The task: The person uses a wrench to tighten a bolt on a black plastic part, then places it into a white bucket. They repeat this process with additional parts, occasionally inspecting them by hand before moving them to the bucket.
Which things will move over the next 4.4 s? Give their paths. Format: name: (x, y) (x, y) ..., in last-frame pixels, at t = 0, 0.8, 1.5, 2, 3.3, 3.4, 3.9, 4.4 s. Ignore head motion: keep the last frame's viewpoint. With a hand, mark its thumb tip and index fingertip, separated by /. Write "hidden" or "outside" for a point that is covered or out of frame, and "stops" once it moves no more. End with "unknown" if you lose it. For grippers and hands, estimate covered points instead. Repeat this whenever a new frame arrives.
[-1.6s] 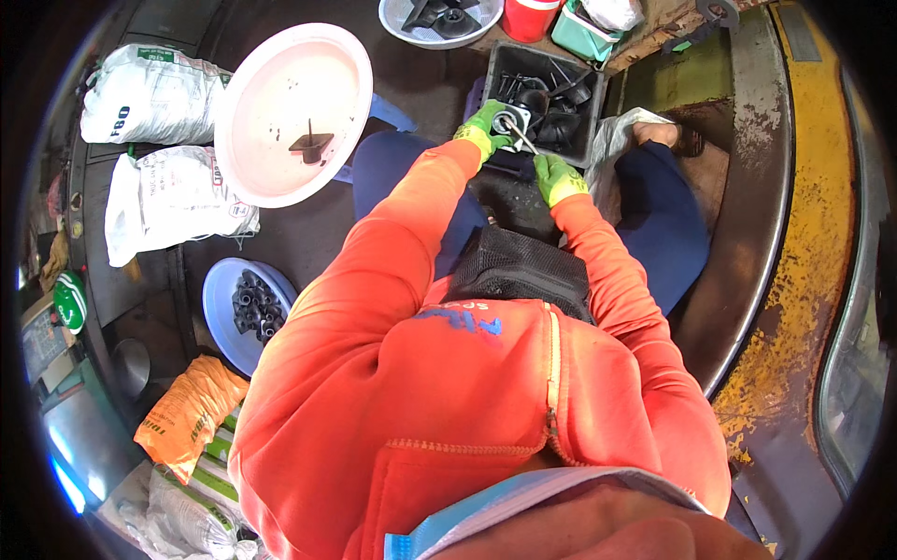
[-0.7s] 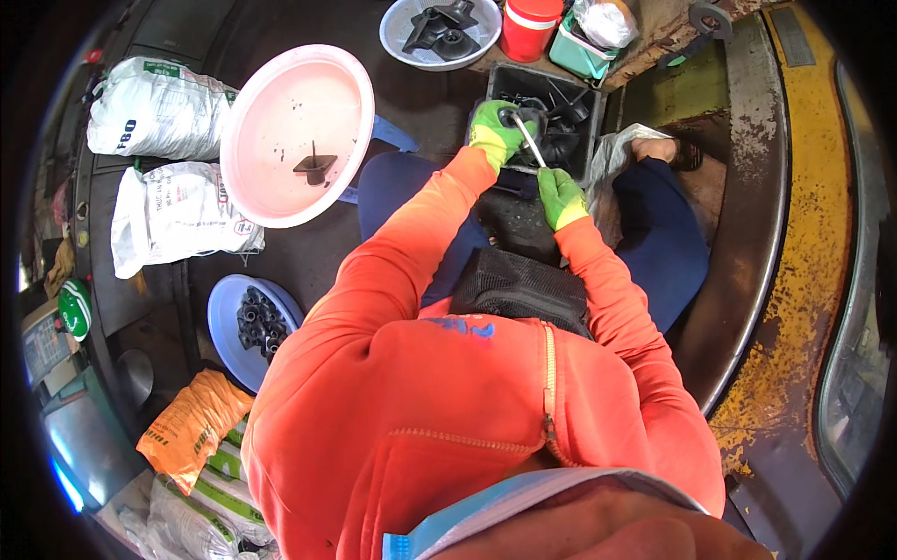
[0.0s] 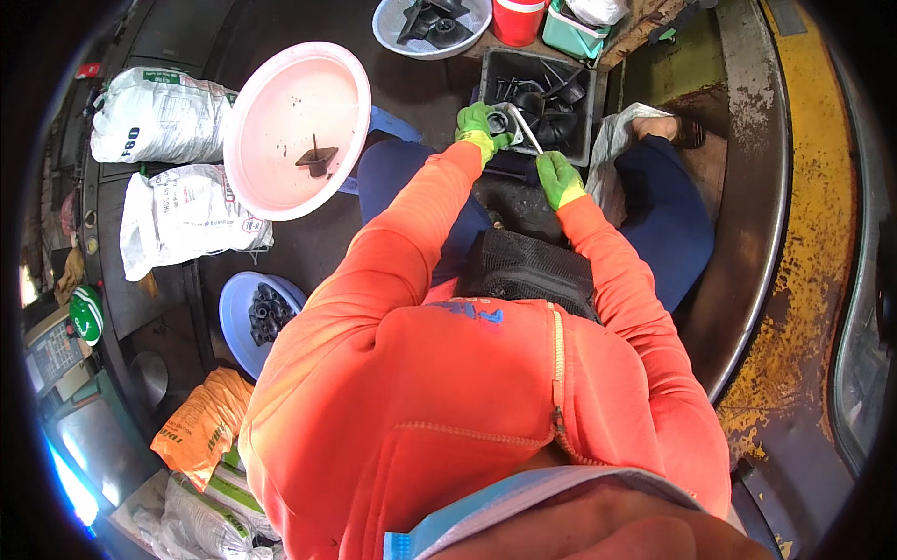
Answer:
L-shaped metal wrench: (527, 132) (516, 143) (518, 141) (517, 141) (522, 130) (509, 145) (514, 140) (515, 134)
left hand: (505, 137)/(491, 112) (501, 131)/(493, 117) (498, 119)/(496, 113) (500, 117)/(495, 112) (502, 138)/(496, 115) (501, 128)/(490, 113) (491, 110)/(488, 107) (501, 122)/(492, 111)
right hand: (539, 157)/(538, 160) (530, 165)/(537, 173) (529, 163)/(532, 170) (528, 165)/(530, 168) (526, 161)/(519, 164) (521, 166)/(522, 173) (526, 160)/(529, 166) (533, 158)/(535, 160)

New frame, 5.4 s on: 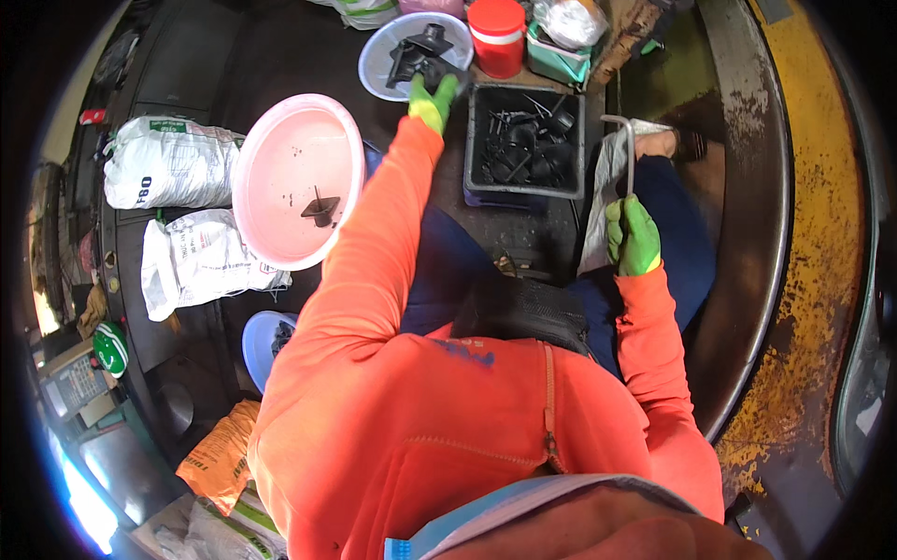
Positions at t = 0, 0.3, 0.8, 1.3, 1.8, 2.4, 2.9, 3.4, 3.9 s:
L-shaped metal wrench: (629, 154) (644, 153) (577, 149) (507, 178) (510, 155) (507, 169) (506, 168) (507, 179) (507, 176)
black plastic flanged part: hidden hidden (490, 141) (490, 159) stops
left hand: (455, 84)/(429, 75) (544, 114)/(531, 99) (466, 136)/(473, 135) (491, 178)/(482, 149) stops
right hand: (628, 197)/(606, 207) (635, 189)/(614, 186) (584, 191)/(573, 189) (520, 200)/(527, 204) (523, 195)/(525, 192) (520, 198)/(525, 201) stops

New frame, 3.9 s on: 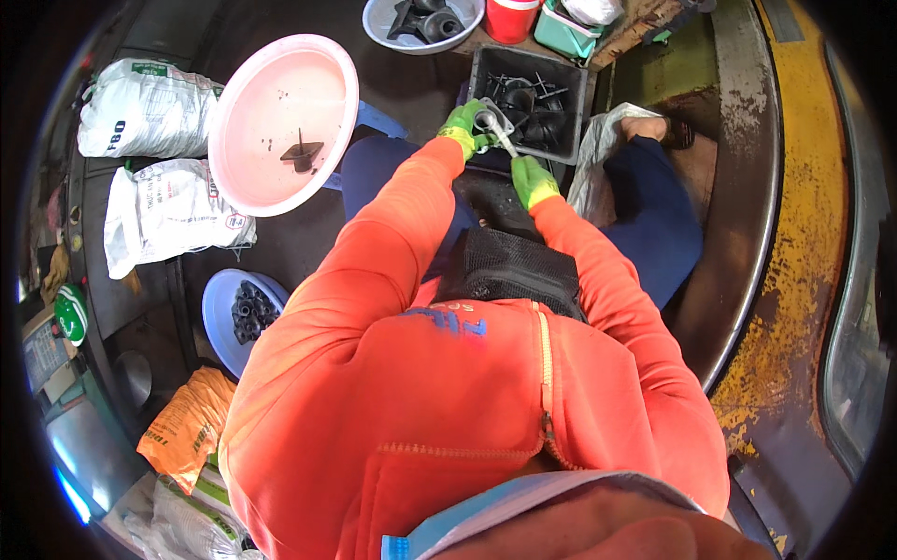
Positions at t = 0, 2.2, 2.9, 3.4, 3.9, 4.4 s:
black plastic flanged part: (488, 120) (442, 24) stops
left hand: (485, 139)/(480, 105) (462, 144)/(447, 136) (491, 142)/(485, 109) stops

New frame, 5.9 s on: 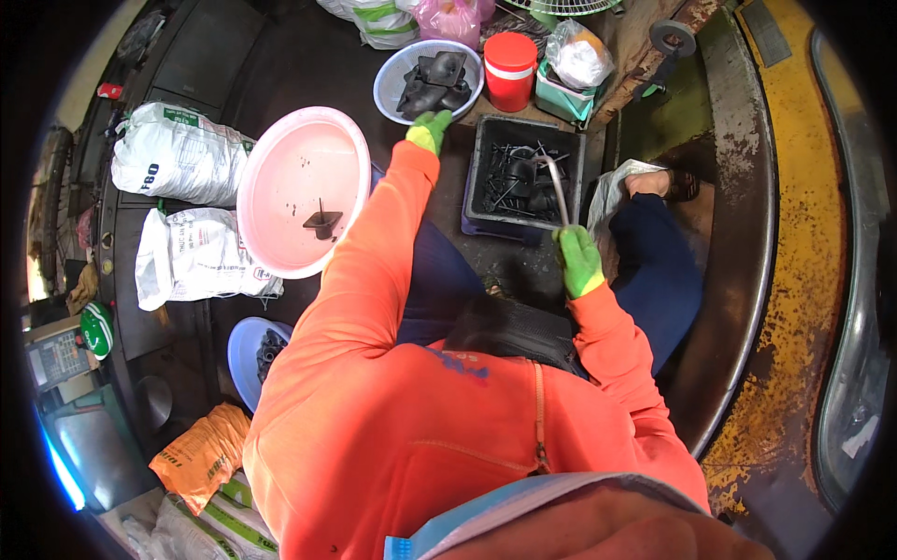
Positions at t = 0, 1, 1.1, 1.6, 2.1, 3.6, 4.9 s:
L-shaped metal wrench: (558, 189) (488, 231) (485, 233) (474, 228) (490, 225) hidden (506, 239)
black plastic flanged part: hidden hidden hidden hidden hidden (541, 107) (314, 202)
yellow sliding machine door with window: (834, 280) (867, 329) (870, 316) hidden hidden hidden hidden
left hand: (453, 112)/(449, 108) (484, 171)/(495, 177) (481, 169)/(492, 175) (459, 167)/(474, 173) (474, 143)/(492, 154) (495, 126)/(509, 129) (504, 217)/(502, 221)
right hand: (564, 233)/(558, 235) (765, 558)/(782, 549) (788, 532)/(804, 520) unknown

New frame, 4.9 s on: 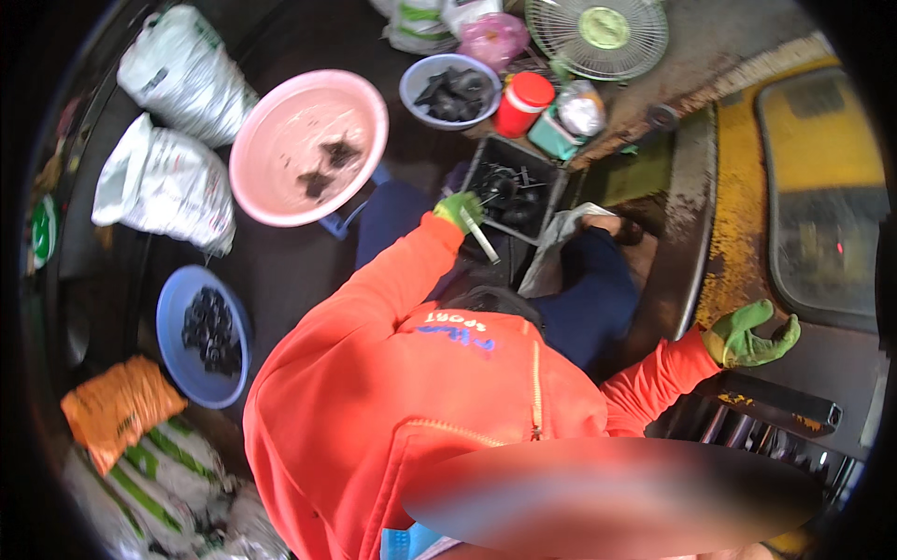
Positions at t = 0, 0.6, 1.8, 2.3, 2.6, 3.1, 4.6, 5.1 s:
L-shaped metal wrench: (478, 235) (453, 228) (442, 230) (441, 229) (441, 228) (439, 229) (563, 197) (567, 204)
yellow sliding machine door with window: (806, 238) (818, 311) (729, 288) stops
left hand: (481, 217)/(479, 220) (447, 173)/(449, 193) (449, 182)/(445, 199) (450, 186)/(448, 200) (449, 186)/(449, 200) (448, 186)/(447, 200) (521, 198)/(524, 188) (519, 203)/(518, 196)
right hand: (771, 307)/(791, 325) (769, 405)/(781, 412) (761, 410)/(773, 414) (762, 409)/(772, 413) (762, 409)/(772, 412) (761, 408)/(772, 412) (559, 225)/(550, 220) (552, 214)/(544, 219)

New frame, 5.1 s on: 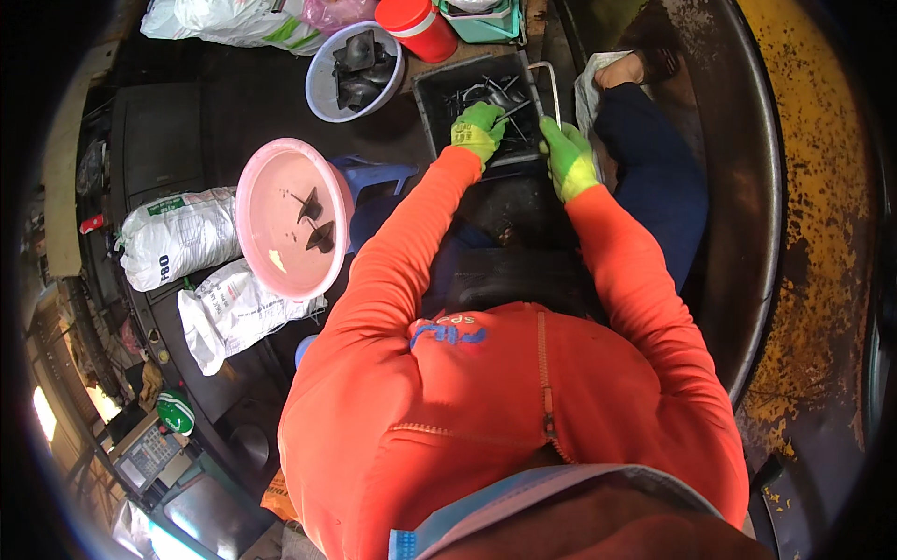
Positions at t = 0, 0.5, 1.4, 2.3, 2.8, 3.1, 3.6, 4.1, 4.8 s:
L-shaped metal wrench: (554, 92) (508, 93) (467, 160) (464, 141) (468, 149) (472, 143) (470, 146) (474, 155) (474, 157)
black plastic flanged part: (485, 104) (473, 129) (458, 149) stops
left hand: (506, 123)/(501, 114) (488, 142)/(461, 113) (474, 150)/(459, 131) (475, 157)/(455, 131) (473, 155)/(456, 130) (473, 153)/(455, 132) (479, 158)/(458, 133) (480, 158)/(463, 136) (471, 151)/(459, 139)
right hand: (542, 119)/(541, 127) (498, 130)/(503, 117) (490, 173)/(499, 172) (494, 171)/(502, 166) (499, 174)/(504, 172) (500, 174)/(508, 172) (499, 174)/(506, 173) (500, 177)/(507, 176) (497, 181)/(507, 183)

